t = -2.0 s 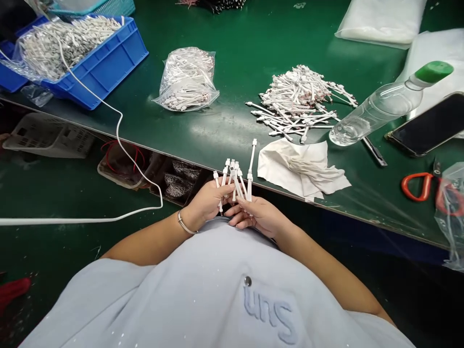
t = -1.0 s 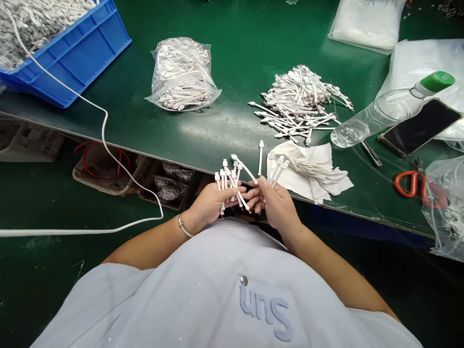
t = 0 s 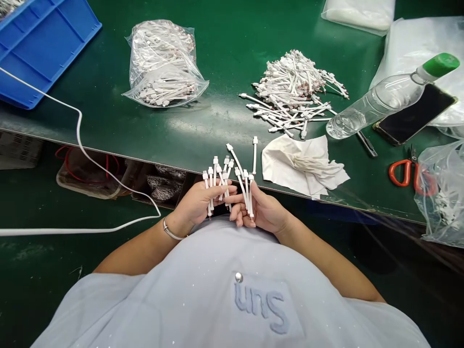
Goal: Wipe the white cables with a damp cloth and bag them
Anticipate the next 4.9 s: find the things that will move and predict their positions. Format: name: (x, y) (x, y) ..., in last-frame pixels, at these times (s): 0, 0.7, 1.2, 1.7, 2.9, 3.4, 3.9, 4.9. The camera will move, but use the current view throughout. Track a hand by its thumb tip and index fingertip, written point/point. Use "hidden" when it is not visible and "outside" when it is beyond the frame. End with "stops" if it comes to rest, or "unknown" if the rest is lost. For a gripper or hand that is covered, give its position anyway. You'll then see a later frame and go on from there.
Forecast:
bunch of white cables: (227, 185) (229, 187) (231, 186) (234, 182) (193, 159) hidden hidden hidden
left hand: (232, 187)/(233, 183) (238, 190)/(238, 189) (245, 195)/(243, 199) (248, 196)/(247, 195) (207, 158)/(209, 159) unknown
right hand: (249, 179)/(224, 203) (232, 212)/(225, 210) (228, 212)/(222, 215) (224, 211)/(223, 216) (251, 156)/(241, 151) (250, 155)/(243, 152) (304, 139)/(294, 133) (315, 165)/(314, 164)

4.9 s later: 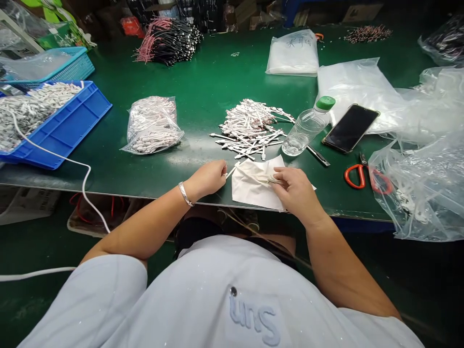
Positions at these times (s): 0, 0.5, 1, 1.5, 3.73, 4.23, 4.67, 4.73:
short white cable: (214, 189) (209, 187) (260, 185) (261, 186) (259, 187) (256, 191) (254, 193) (254, 194)
crumpled off-white wiping cloth: (270, 178) (299, 181) (333, 188) (277, 229) (449, 149) (388, 136) hidden hidden
clear plastic bottle with green cap: (308, 127) (308, 127) (308, 127) (308, 127) (365, 151) (334, 156) (328, 153) (328, 153)
left hand: (221, 178)/(225, 177) (219, 175)/(220, 170) (252, 172)/(249, 158) (278, 222)/(265, 222) (247, 180)/(246, 183) (238, 185)/(239, 190) (239, 195)/(242, 191) (239, 196)/(243, 191)
right hand: (272, 182)/(272, 181) (306, 175)/(306, 176) (346, 179)/(355, 176) (286, 232)/(274, 220) (427, 141)/(424, 149) (342, 146)/(368, 133) unknown

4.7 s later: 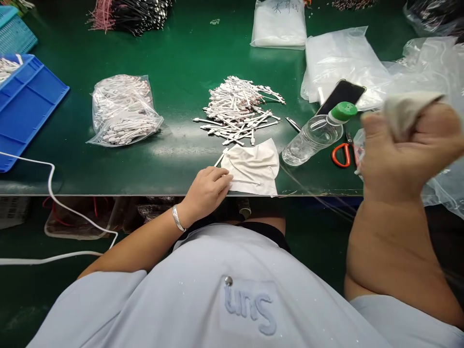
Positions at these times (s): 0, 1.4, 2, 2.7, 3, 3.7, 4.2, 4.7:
short white cable: (244, 182) (240, 190) (245, 181) (234, 180) (239, 179) (238, 179) (242, 179) (244, 181)
crumpled off-white wiping cloth: hidden (249, 182) (278, 175) (244, 182) (264, 180) (251, 177) (265, 179) (281, 184)
left hand: (229, 185)/(233, 179) (233, 188)/(237, 181) (231, 188)/(238, 178) (227, 178)/(226, 182) (227, 177)/(225, 182) (228, 180)/(231, 180) (229, 180)/(232, 182) (216, 155)/(219, 155)

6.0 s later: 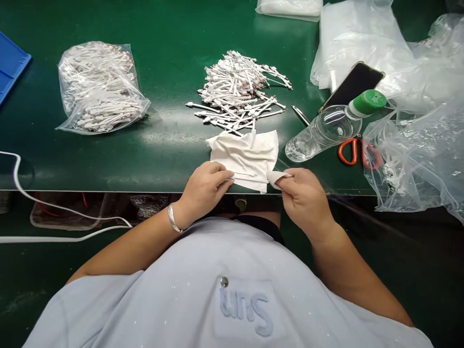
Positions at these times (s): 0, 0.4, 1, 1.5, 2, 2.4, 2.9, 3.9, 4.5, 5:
short white cable: (246, 175) (239, 173) (239, 173) (240, 171) (240, 170) (248, 173) (246, 172) (245, 173) (227, 165) (203, 174)
short white cable: (246, 181) (240, 179) (241, 180) (242, 180) (240, 178) (249, 179) (252, 186) (246, 178) (232, 174) (210, 179)
crumpled off-white wiping cloth: (277, 178) (255, 179) (262, 182) (262, 182) (254, 180) (290, 181) (289, 185) (267, 179) (254, 167) (242, 163)
left hand: (232, 180)/(233, 177) (233, 179)/(234, 181) (232, 179)/(233, 180) (232, 179)/(234, 180) (233, 179)/(235, 180) (233, 178)/(235, 176) (228, 181)/(232, 186) (232, 179)/(229, 182) (208, 178)/(214, 178) (183, 180)/(190, 185)
right hand: (285, 183)/(266, 180) (263, 184)/(253, 186) (264, 187)/(259, 190) (267, 184)/(260, 187) (259, 184)/(253, 187) (297, 184)/(281, 183) (298, 187)/(281, 185) (274, 183)/(259, 179) (259, 179)/(247, 168) (248, 174)/(239, 169)

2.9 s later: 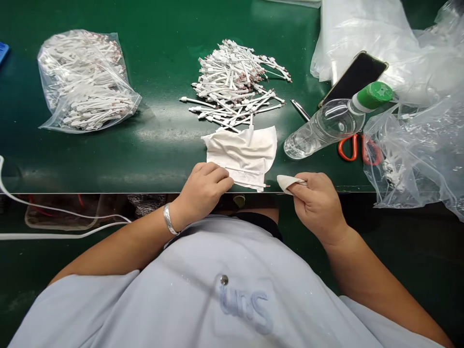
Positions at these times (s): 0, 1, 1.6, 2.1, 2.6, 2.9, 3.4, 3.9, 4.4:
short white cable: (243, 171) (243, 172) (225, 163) (202, 172) (144, 148) hidden hidden hidden hidden
short white cable: (249, 185) (243, 177) (228, 172) (205, 178) (150, 156) (137, 147) (121, 135) (120, 135) hidden
crumpled off-white wiping cloth: (288, 183) (265, 177) (251, 165) (238, 161) (257, 173) stops
left hand: (225, 180)/(229, 185) (228, 178)/(226, 181) (204, 177)/(210, 177) (178, 180)/(186, 184) (120, 161)/(133, 162) (73, 126)/(91, 127) (102, 124)/(97, 113) (99, 126)/(92, 113) (79, 123)/(87, 130)
right hand: (296, 185)/(280, 183) (272, 181)/(257, 178) (257, 177)/(244, 166) (245, 173)/(236, 167) (269, 179)/(250, 174) (269, 183)/(255, 175) (264, 182)/(251, 171) (264, 178)/(253, 171) (262, 177)/(251, 173)

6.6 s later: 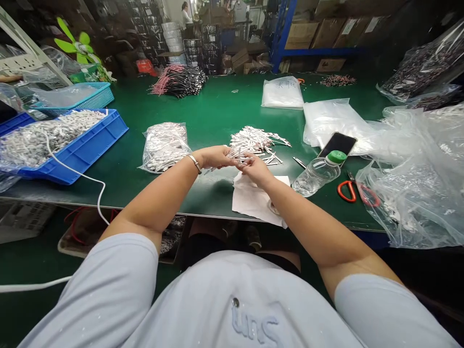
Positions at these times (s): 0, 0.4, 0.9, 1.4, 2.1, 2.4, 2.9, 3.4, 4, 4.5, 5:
bunch of white cables: (232, 159) (224, 157) (249, 158) (250, 169) (240, 216) (236, 226) (235, 223) (234, 228) (231, 228) (223, 223) (224, 226)
left hand: (240, 168)/(232, 165) (235, 159)/(224, 165) (262, 167)/(253, 170) (263, 171)/(258, 175) (252, 200)/(252, 205) (242, 225)/(245, 226) (231, 215)/(236, 230) (239, 225)/(237, 234) (237, 226)/(243, 230) (233, 216)/(236, 218) (231, 217)/(234, 216)
right hand: (237, 166)/(238, 160) (239, 150)/(242, 151) (255, 128)/(246, 130) (266, 148)/(256, 149) (238, 230)/(229, 238) (233, 237)/(231, 247) (233, 230)/(226, 234) (229, 239)/(227, 241) (230, 241)/(225, 244) (237, 244)/(235, 245) (237, 240)/(241, 244)

